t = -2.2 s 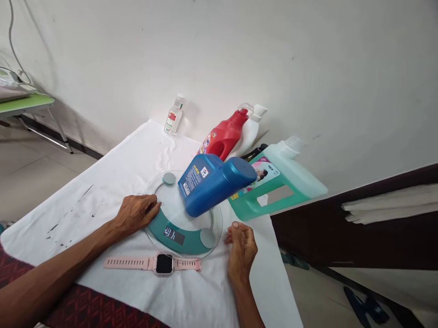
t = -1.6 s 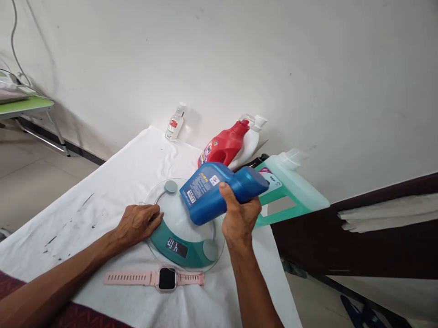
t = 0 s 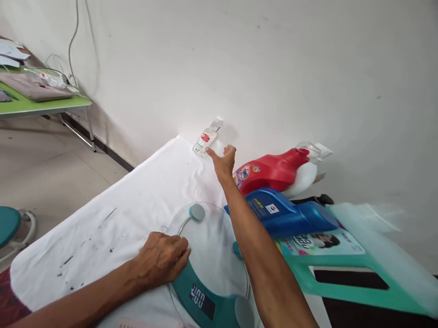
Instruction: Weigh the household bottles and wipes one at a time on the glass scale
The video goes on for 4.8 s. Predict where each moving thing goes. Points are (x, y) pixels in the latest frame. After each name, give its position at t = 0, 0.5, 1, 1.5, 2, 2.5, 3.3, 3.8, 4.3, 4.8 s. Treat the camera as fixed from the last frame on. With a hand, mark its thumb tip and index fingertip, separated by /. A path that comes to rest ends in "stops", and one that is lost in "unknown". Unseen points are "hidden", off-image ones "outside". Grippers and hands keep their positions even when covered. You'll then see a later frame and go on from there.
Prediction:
small clear bottle with white cap: (207, 138) (208, 134) (244, 178) (244, 237) (241, 234) (241, 234) (264, 256) (330, 309) (319, 292) (319, 292)
left hand: (188, 247)/(178, 257) (189, 245)/(180, 256) (186, 246)/(176, 254) (185, 246)/(172, 255) (185, 248)/(171, 256) (187, 248)/(172, 257) (187, 248)/(170, 255) (187, 248)/(172, 255) (191, 252)/(172, 260) (303, 243)/(291, 196)
right hand: (208, 147)/(226, 143) (197, 136)/(209, 134) (222, 182)/(242, 176) (222, 246)/(242, 232) (296, 309)/(276, 310) (283, 299)/(267, 304) (264, 254)/(283, 236) (307, 285)/(340, 293) outside outside

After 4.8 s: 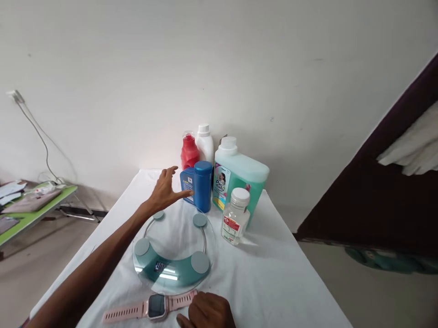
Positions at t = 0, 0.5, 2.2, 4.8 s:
blue plastic bottle: (197, 186) (199, 184) (161, 155) (161, 155)
left hand: (192, 192)/(180, 172) (199, 188)/(195, 171) (144, 204)/(151, 197) (186, 159)/(183, 166)
right hand: (184, 310)/(191, 327) (174, 305)/(182, 319) (177, 300)/(184, 321) unknown

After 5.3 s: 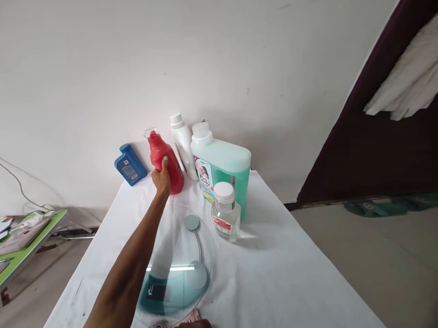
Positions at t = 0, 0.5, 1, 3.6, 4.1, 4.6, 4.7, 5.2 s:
small clear bottle with white cap: (225, 213) (225, 213) (225, 213) (225, 213) (225, 213) (225, 213) (225, 213) (183, 200)
red detergent bottle: (166, 163) (142, 173) (137, 221) (120, 179) (128, 170) stops
left hand: (166, 155)/(166, 169) (128, 168)/(126, 190) (108, 221)/(107, 246) (101, 173)/(107, 189) (107, 164)/(115, 176) (202, 203)/(182, 182) (240, 226)/(213, 196) (203, 209)/(190, 197)

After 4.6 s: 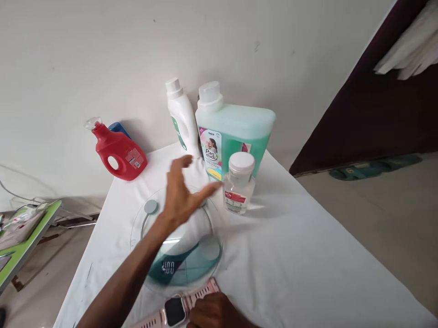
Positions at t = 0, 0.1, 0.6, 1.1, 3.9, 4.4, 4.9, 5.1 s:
small clear bottle with white cap: (238, 185) (238, 185) (191, 176) (157, 209) (147, 137) (154, 139) stops
large green detergent jug: (233, 137) (233, 137) (233, 137) (233, 137) (233, 137) (230, 139) (220, 153) (213, 152)
left hand: (214, 179)/(188, 158) (258, 198)/(224, 170) (215, 185)/(199, 174) (168, 210)/(154, 201) (156, 137)/(137, 128) (285, 145)/(263, 162) (224, 126)/(226, 162) (199, 126)/(205, 168)

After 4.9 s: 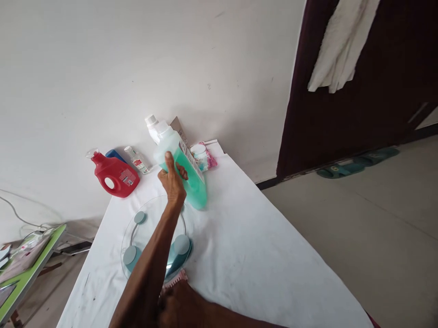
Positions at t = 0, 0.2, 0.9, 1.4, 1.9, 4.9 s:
large green detergent jug: (181, 167) (174, 166) (133, 209) (133, 208) (117, 175) (117, 175)
left hand: (169, 150)/(179, 172) (147, 153)/(161, 177) (76, 219)/(104, 237) (69, 245)/(110, 241) (67, 272)/(96, 275) (181, 142)/(175, 141)

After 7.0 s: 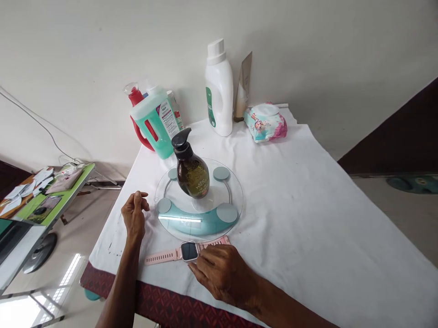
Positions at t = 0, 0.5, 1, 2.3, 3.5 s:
dark olive pump bottle: (192, 170) (192, 170) (192, 170) (162, 127) (162, 127)
pink and teal wipes pack: (266, 123) (266, 123) (266, 123) (266, 123) (219, 133)
left hand: (139, 192)/(147, 197) (152, 188)/(153, 187) (203, 184)/(190, 177) (180, 137)/(156, 125) (220, 138)/(209, 117)

